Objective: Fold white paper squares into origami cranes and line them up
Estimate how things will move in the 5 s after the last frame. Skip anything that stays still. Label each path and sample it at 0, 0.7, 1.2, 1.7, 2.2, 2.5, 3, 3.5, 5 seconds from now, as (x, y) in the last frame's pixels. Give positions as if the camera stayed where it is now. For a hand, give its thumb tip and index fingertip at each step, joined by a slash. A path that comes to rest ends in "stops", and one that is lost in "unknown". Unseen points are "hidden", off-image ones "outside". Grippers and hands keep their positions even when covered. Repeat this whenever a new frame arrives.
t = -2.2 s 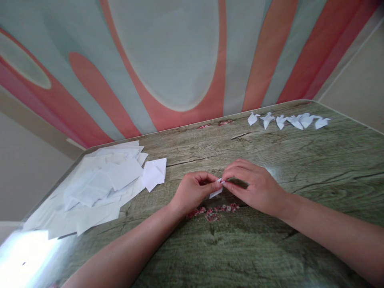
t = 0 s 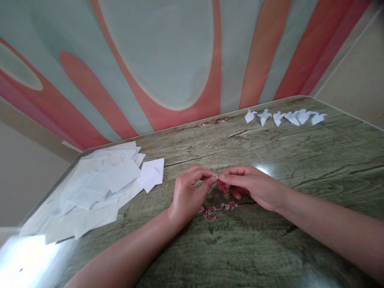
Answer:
white origami crane: (217, 178) (219, 180) (218, 184) (213, 186) (214, 187) (214, 188) (215, 185) (215, 185) (216, 180)

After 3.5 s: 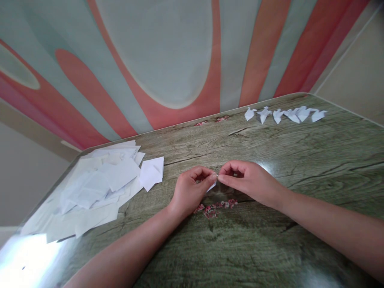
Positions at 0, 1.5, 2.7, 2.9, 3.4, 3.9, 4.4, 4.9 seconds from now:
white origami crane: (214, 183) (216, 178) (218, 175) (217, 179) (215, 181) (215, 188) (215, 188) (214, 184)
left hand: (217, 177)/(216, 179) (219, 178)/(216, 177) (217, 176)/(213, 169) (220, 179)/(219, 174) (218, 178)/(216, 181) (222, 187)/(219, 190) (222, 184)/(218, 189) (220, 180)/(217, 183)

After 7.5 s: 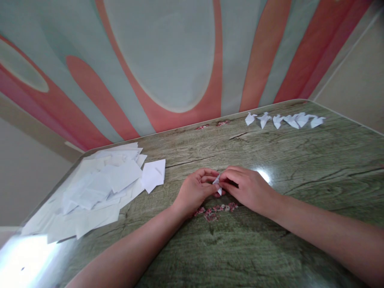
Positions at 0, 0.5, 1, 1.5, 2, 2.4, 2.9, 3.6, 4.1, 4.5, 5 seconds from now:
white origami crane: (218, 185) (220, 187) (221, 188) (220, 188) (220, 188) (221, 189) (218, 183) (214, 173) (215, 173) stops
left hand: (222, 187)/(219, 176) (218, 185)/(218, 188) (219, 186)/(217, 191) (216, 187)/(217, 189) (217, 187)/(217, 189) (205, 178)/(208, 175) (213, 185)/(215, 186) (212, 175)/(212, 179) (214, 177)/(214, 182) (217, 180)/(217, 180) (216, 180)/(217, 183)
right hand: (222, 183)/(222, 186) (221, 184)/(225, 186) (228, 182)/(226, 189) (223, 186)/(224, 187) (223, 187)/(223, 187) (221, 187)/(221, 185) (221, 179)/(220, 184) (219, 178)/(217, 175) (219, 181)/(219, 173) (218, 181)/(217, 181) (218, 181)/(219, 182)

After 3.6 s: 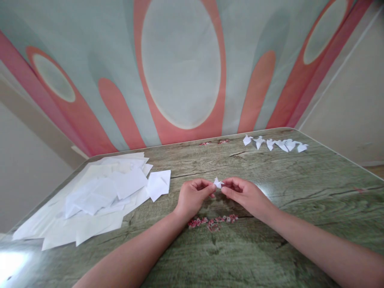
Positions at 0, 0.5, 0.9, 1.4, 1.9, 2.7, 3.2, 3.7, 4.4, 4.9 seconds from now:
white origami crane: (218, 184) (219, 185) (219, 187) (220, 187) (221, 185) (220, 185) (221, 186) (220, 194) (217, 197) (219, 199)
left hand: (216, 186)/(215, 190) (219, 187)/(217, 193) (221, 191)/(220, 191) (220, 191)/(220, 194) (221, 190)/(220, 195) (220, 190)/(218, 195) (219, 191)/(218, 197) (207, 195)/(213, 191) (218, 196)/(215, 197) (217, 198)/(216, 201)
right hand: (222, 189)/(220, 187) (222, 192)/(222, 185) (222, 192)/(221, 192) (222, 192)/(222, 193) (222, 189)/(221, 185) (222, 188)/(221, 192) (222, 189)/(221, 194) (232, 190)/(226, 191) (221, 195)/(222, 199) (220, 199)/(221, 198)

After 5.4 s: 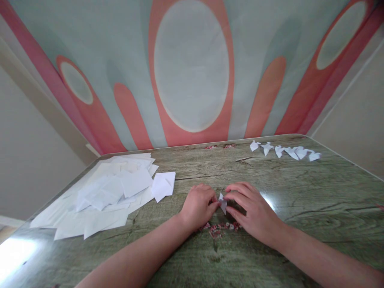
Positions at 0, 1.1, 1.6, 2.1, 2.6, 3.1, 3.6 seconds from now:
white origami crane: (223, 203) (225, 196) (225, 196) (225, 196) (226, 195) (224, 187) (223, 191)
left hand: (221, 204)/(216, 203) (219, 213)/(227, 201) (222, 217)/(226, 199) (219, 214)/(223, 198) (218, 213)/(220, 199) (215, 200)/(225, 191) (218, 194)/(222, 191)
right hand: (229, 206)/(224, 201) (242, 206)/(230, 202) (240, 206)/(231, 202) (238, 204)/(234, 202) (242, 204)/(240, 207) (233, 197)/(227, 198) (233, 189)/(229, 183)

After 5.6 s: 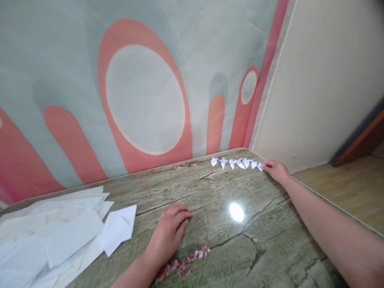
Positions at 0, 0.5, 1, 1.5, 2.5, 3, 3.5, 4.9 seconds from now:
small white paper square: (115, 235) (115, 235) (115, 235) (114, 244) (188, 246) (189, 251) (189, 251) (190, 246)
left hand: (186, 221)/(194, 218) (186, 222)/(193, 218) (184, 231)/(187, 229) (117, 263)/(118, 235) (181, 265)/(189, 250) (181, 266)/(185, 269) (182, 259)/(177, 267) (183, 255)/(176, 261)

